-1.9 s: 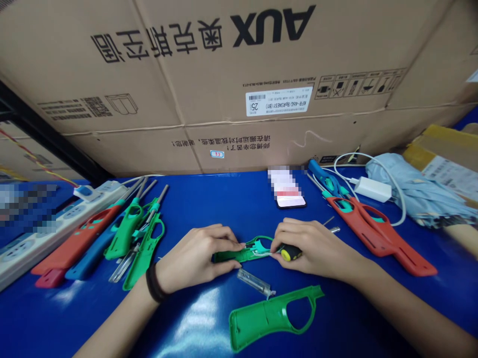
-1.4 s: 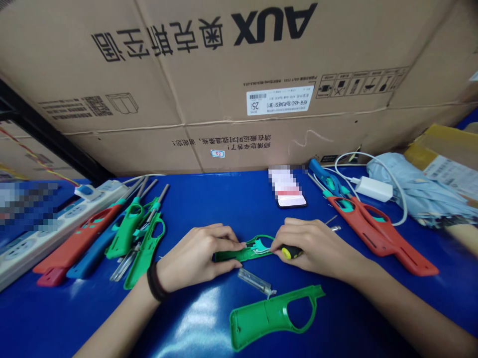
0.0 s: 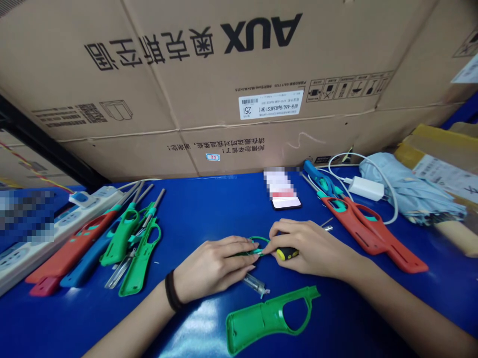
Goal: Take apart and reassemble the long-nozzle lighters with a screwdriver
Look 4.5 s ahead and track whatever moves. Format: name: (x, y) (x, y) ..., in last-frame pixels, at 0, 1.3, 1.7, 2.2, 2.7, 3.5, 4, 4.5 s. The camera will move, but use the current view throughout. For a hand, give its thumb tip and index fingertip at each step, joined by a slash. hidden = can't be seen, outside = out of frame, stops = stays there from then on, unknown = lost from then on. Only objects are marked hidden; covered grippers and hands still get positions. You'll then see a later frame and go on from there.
green long-nozzle lighter body: (258, 250) (260, 248) (260, 248) (260, 248) (258, 248) (254, 242) stops
black and yellow screwdriver: (288, 253) (301, 237) (298, 237) (293, 234) (275, 215) (288, 222) (292, 232) (288, 237)
left hand: (253, 268)/(264, 260) (249, 264)/(260, 262) (250, 264)/(260, 262) (250, 265)/(261, 262) (249, 266)/(262, 262) (240, 255)/(252, 251) (226, 237)/(232, 238) (246, 292)/(251, 279)
right hand: (280, 253)/(266, 257) (289, 244)/(281, 244) (284, 245)/(281, 247) (279, 246)/(276, 244) (277, 251)/(278, 231) (271, 229)/(278, 227) (277, 238)/(278, 240) (274, 243)/(272, 245)

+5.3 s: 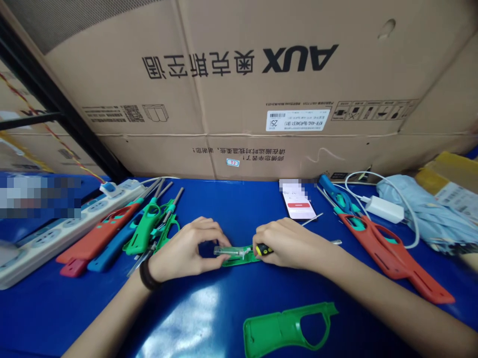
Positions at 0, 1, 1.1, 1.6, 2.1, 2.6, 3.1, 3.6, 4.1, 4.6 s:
green long-nozzle lighter body: (258, 253) (254, 251) (255, 251) (254, 249) (254, 248) stops
right hand: (265, 254)/(262, 256) (265, 256)/(260, 257) (266, 256)/(259, 257) (266, 255)/(259, 256) (265, 253)/(258, 254) (263, 250)/(256, 249) stops

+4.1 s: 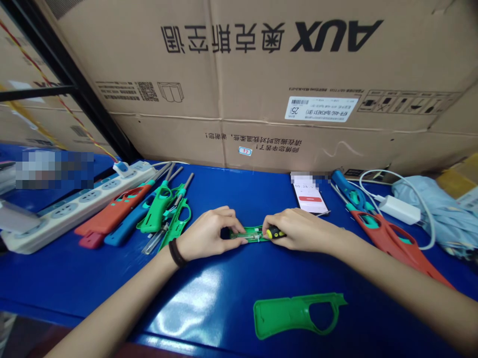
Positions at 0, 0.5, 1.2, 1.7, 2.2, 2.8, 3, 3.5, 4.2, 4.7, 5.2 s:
left hand: (246, 241)/(245, 237) (245, 240)/(243, 237) (248, 239)/(250, 235) (248, 238)/(251, 235) (247, 239)/(250, 236) (248, 239)/(251, 237) (248, 240)/(251, 237) (248, 239)/(251, 237) (246, 240)/(246, 237) (236, 248)/(241, 233) (235, 247)/(242, 243)
right hand: (276, 237)/(268, 237) (276, 237)/(269, 236) (277, 238)/(269, 235) (277, 238)/(267, 234) (276, 237)/(269, 236) (279, 239)/(267, 238) (278, 238)/(268, 238) (279, 238)/(267, 237) (275, 238)/(263, 236) (263, 241)/(255, 226) (262, 239)/(254, 236)

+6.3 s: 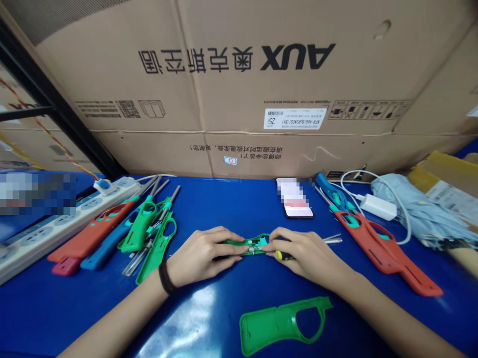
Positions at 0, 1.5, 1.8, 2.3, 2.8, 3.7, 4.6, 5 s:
green long-nozzle lighter body: (262, 243) (270, 244) (270, 244) (270, 244) (270, 243) (269, 241) (268, 242) (277, 242)
green lighter casing half: (285, 324) (271, 296) (273, 271) (258, 247) (256, 243) (255, 243) (256, 243) (266, 241)
black and yellow screwdriver: (285, 255) (305, 276) (308, 262) (296, 253) (289, 247) (291, 242) (288, 239) (299, 230)
left hand: (239, 258)/(252, 253) (258, 331)/(269, 275) (252, 274)/(263, 261) (252, 263)/(255, 236) (250, 255)/(252, 235) (248, 255)/(251, 238) (252, 255)/(257, 237) (275, 252)/(271, 233)
right hand: (274, 253)/(263, 252) (297, 290)/(295, 286) (289, 279)/(287, 272) (284, 255)/(275, 250) (278, 248)/(273, 247) (275, 246)/(267, 232) (272, 248)/(268, 235) (279, 234)/(274, 226)

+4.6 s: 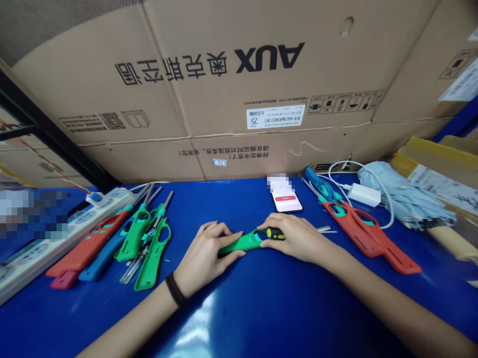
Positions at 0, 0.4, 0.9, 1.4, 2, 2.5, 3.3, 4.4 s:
green long-nozzle lighter body: (257, 239) (265, 237) (264, 235) (261, 239) (261, 241) (249, 235) (250, 247) (242, 245)
green lighter casing half: (247, 241) (257, 238) (258, 235) (255, 239) (257, 239) (243, 234) (246, 247) (238, 244)
black and yellow screwdriver: (276, 234) (286, 224) (291, 233) (284, 241) (283, 240) (315, 222) (297, 240) (288, 246)
left hand: (243, 252)/(248, 235) (265, 248)/(261, 229) (259, 244)/(257, 229) (252, 249)/(254, 230) (253, 249)/(254, 235) (238, 244)/(240, 229) (242, 254)/(245, 240) (241, 250)/(229, 249)
right hand: (262, 244)/(258, 232) (267, 230)/(263, 223) (280, 238)/(275, 233) (274, 239)/(267, 236) (271, 245)/(264, 235) (291, 234)/(291, 231) (275, 250)/(278, 248) (273, 249)/(273, 249)

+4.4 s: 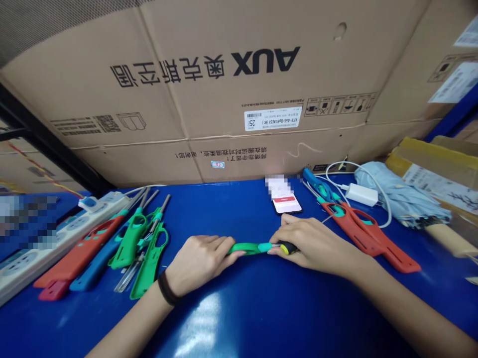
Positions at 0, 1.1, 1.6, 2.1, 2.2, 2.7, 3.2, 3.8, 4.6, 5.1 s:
green long-nozzle lighter body: (243, 249) (246, 248) (238, 253) (243, 262) (243, 262) (243, 263) (241, 260) (239, 263) (241, 270) (242, 258)
green lighter casing half: (238, 248) (242, 246) (233, 252) (239, 261) (238, 261) (238, 263) (237, 260) (236, 263) (238, 271) (238, 259)
black and yellow screwdriver: (289, 248) (286, 249) (279, 256) (282, 261) (281, 261) (279, 265) (274, 261) (270, 272) (272, 270) (285, 260)
left hand: (242, 253)/(229, 253) (252, 256)/(252, 242) (251, 255)/(238, 250) (254, 265)/(241, 261) (254, 265)/(241, 261) (257, 269)/(242, 265) (247, 263)/(240, 261) (243, 265)/(238, 264) (250, 274)/(243, 272) (245, 261)/(245, 251)
right hand: (274, 251)/(274, 251) (269, 250)/(272, 252) (265, 253)/(261, 251) (263, 263)/(267, 267) (263, 263)/(267, 268) (265, 267)/(269, 276) (257, 262)/(258, 256) (259, 260)/(259, 264) (257, 278)/(263, 269) (267, 257)/(266, 259)

